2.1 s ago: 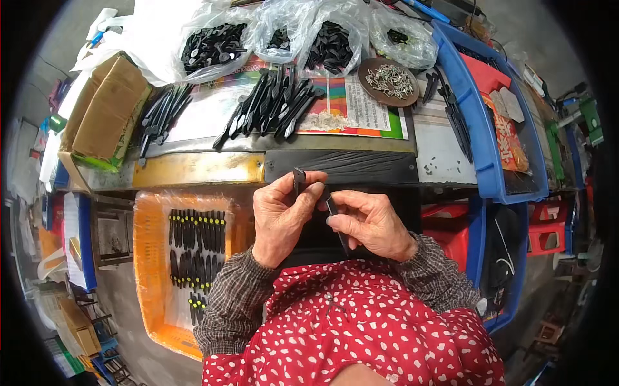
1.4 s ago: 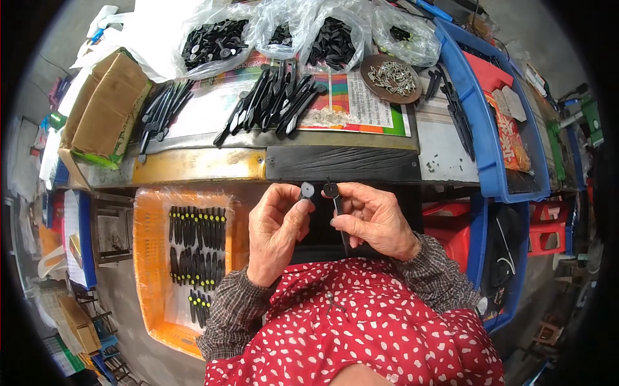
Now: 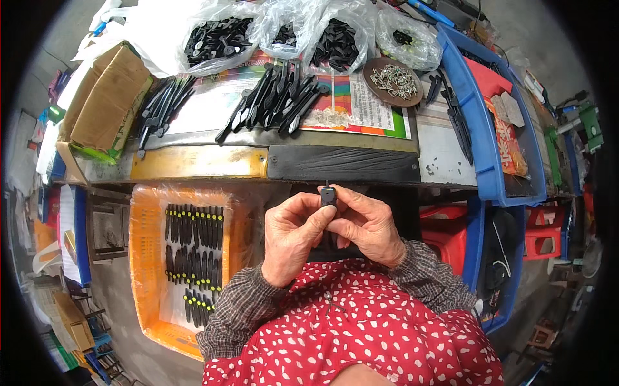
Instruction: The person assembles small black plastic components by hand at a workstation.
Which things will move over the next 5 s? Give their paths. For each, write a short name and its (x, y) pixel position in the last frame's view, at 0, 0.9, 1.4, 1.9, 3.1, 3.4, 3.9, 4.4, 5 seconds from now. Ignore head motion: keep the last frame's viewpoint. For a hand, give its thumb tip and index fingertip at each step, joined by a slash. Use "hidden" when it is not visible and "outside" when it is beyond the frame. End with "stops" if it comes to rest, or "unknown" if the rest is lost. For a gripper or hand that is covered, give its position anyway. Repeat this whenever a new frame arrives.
black plastic arm with round head: (328, 197) (330, 208) (332, 205) (328, 188) (273, 177) (284, 186) (335, 206) (348, 217) (345, 222)
short black plastic piece with disc head: hidden hidden hidden hidden (235, 34) (287, 84) (349, 184) (362, 200) (364, 208)
left hand: (329, 211)/(330, 206) (335, 217)/(332, 211) (340, 214)/(338, 210) (330, 197)/(332, 192) (272, 188)/(274, 183) (281, 195)/(285, 193) (329, 214)/(336, 210) (345, 222)/(352, 219) (346, 226)/(346, 217)
right hand: (330, 227)/(325, 186) (334, 202)/(337, 204) (337, 199)/(342, 200) (331, 177)/(337, 179) (231, 44)/(240, 41) (285, 92)/(279, 87) (357, 178)/(347, 170) (367, 197)/(357, 192) (369, 207)/(362, 201)

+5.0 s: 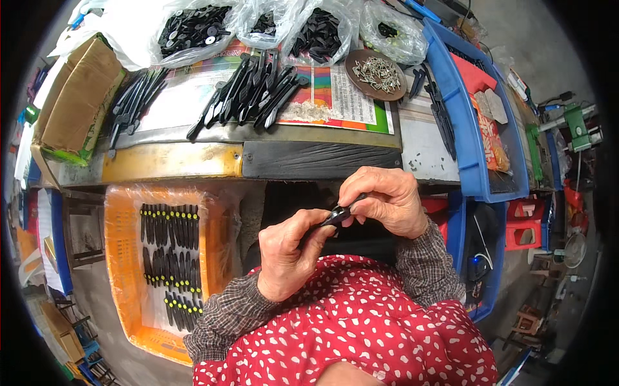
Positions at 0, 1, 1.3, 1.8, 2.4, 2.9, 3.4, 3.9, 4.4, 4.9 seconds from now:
black plastic arm with round head: (326, 222) (339, 224) (339, 221) (338, 216) (310, 193) (311, 194) (319, 196) (317, 202) stops
short black plastic piece with disc head: (346, 208) (345, 216) (344, 216) (344, 208) (317, 180) (317, 181) (326, 181) stops
small metal screw: hidden hidden hidden hidden hidden hidden (338, 189) (324, 199) hidden hidden
left hand: (328, 226)/(327, 217) (337, 230)/(337, 231) unknown
right hand: (352, 207)/(345, 201) (344, 205)/(341, 207) (343, 205)/(341, 208) (348, 196)/(343, 192) (373, 105)/(380, 84) (372, 101)/(377, 93) (347, 190)/(350, 181) (332, 207)/(336, 195) (324, 201)/(331, 192) (323, 197)/(326, 194)

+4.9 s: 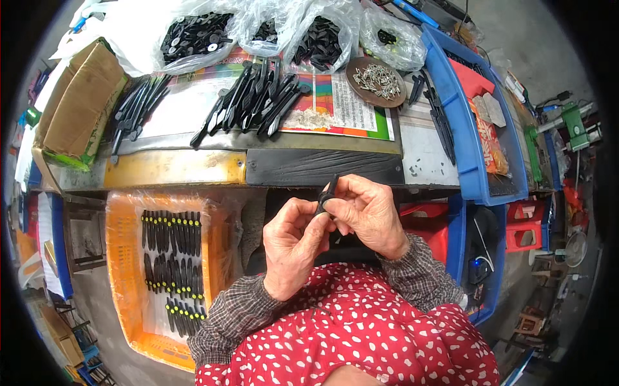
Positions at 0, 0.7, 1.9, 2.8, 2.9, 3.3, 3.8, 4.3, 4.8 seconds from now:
black plastic arm with round head: (320, 208) (321, 205) (326, 209) (322, 211) (322, 211) (331, 217) (331, 215) (325, 214) (325, 213)
short black plastic piece with disc head: (329, 192) (328, 188) (333, 195) (332, 192) (332, 191) (338, 207) (337, 208) (337, 196) (336, 196)
left hand: (325, 216)/(325, 212) (325, 213)/(323, 211) (324, 218)/(323, 217) (325, 217)/(323, 217) (325, 217)/(324, 217) (329, 223)/(329, 224) (329, 224)/(327, 222) stops
right hand: (327, 203)/(329, 201) (323, 200)/(327, 196) (332, 190)/(326, 198) (324, 204)/(324, 199) (325, 203)/(325, 198) (333, 197)/(328, 203) (333, 195)/(331, 204) (330, 206)/(329, 200) (331, 201)/(327, 190)

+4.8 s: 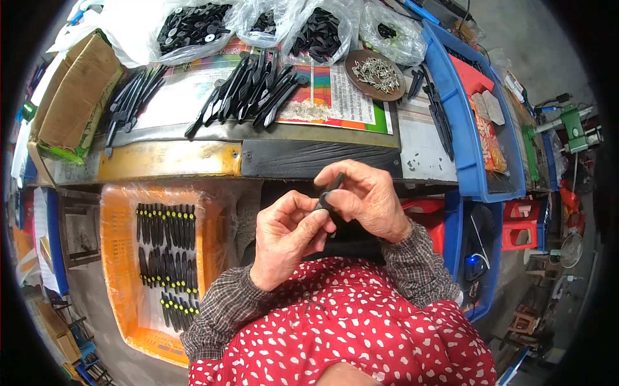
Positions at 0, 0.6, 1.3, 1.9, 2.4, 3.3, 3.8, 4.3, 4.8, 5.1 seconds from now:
black plastic arm with round head: (321, 206) (325, 209) (320, 205) (320, 203) (316, 193) (309, 174) (308, 175) (307, 173) (307, 178) (318, 183)
short black plastic piece with disc head: (333, 188) (330, 201) (329, 188) (334, 184) (332, 180) (319, 161) (318, 161) (317, 158) (316, 163) (327, 167)
black knob with yellow-green cap: hidden hidden hidden hidden hidden hidden hidden (384, 31) (376, 66) (355, 160)
left hand: (323, 212)/(322, 212) (324, 217)/(323, 216) (321, 212)/(321, 211) (323, 211)/(322, 207) (315, 196)/(321, 177) (303, 187)/(304, 166) (303, 186)/(305, 166) (305, 184)/(305, 165) (302, 189)/(304, 176) (312, 194)/(314, 182)
right hand: (327, 194)/(323, 183) (328, 184)/(325, 192) (327, 195)/(326, 184) (325, 194)/(329, 184) (334, 170)/(337, 167) (387, 35)/(388, 37) (386, 34)/(387, 36) (391, 31)/(393, 32) (387, 67)/(379, 62) (362, 153)/(358, 147)

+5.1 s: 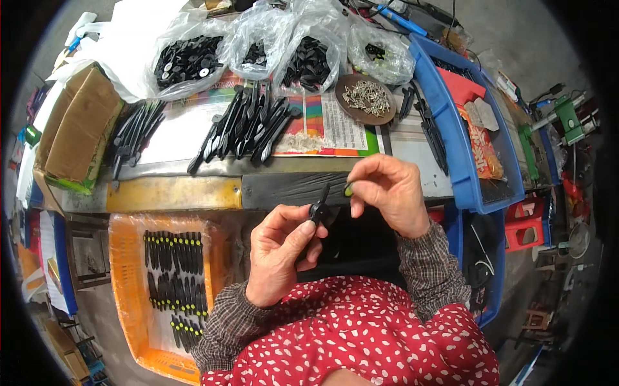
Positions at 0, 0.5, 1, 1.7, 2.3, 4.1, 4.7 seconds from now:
black plastic arm with round head: (314, 215) (323, 225) (322, 224) (322, 225) (322, 225) (318, 228) (316, 229)
short black plastic piece with disc head: (322, 200) (331, 210) (331, 209) (330, 210) (329, 210) (326, 214) (323, 216)
black knob with yellow-green cap: (348, 191) (335, 222) (332, 224) (331, 226) (331, 225) (327, 228) (323, 231)
left hand: (309, 226)/(311, 214) (318, 235)/(321, 225) (317, 233)/(322, 222) (318, 234)/(322, 222) (317, 233)/(322, 223) (314, 238)/(318, 226) (313, 238)/(317, 228)
right hand: (354, 184)/(350, 178) (341, 221)/(338, 211) (338, 222)/(337, 212) (337, 223)/(336, 216) (336, 221)/(336, 214) (331, 226)/(329, 219) (328, 231)/(324, 221)

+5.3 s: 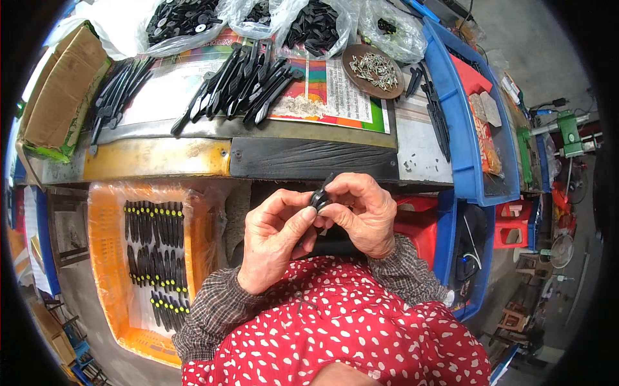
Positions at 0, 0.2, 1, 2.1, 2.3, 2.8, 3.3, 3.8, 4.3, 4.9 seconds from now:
right hand: (325, 209)/(329, 187) (326, 208)/(334, 182) (325, 212)/(339, 176) (325, 209)/(331, 190) (327, 213)/(344, 190) (321, 213)/(335, 193) (315, 210)/(331, 192) (314, 204)/(327, 191) (319, 205)/(337, 155) (327, 195)/(344, 147)

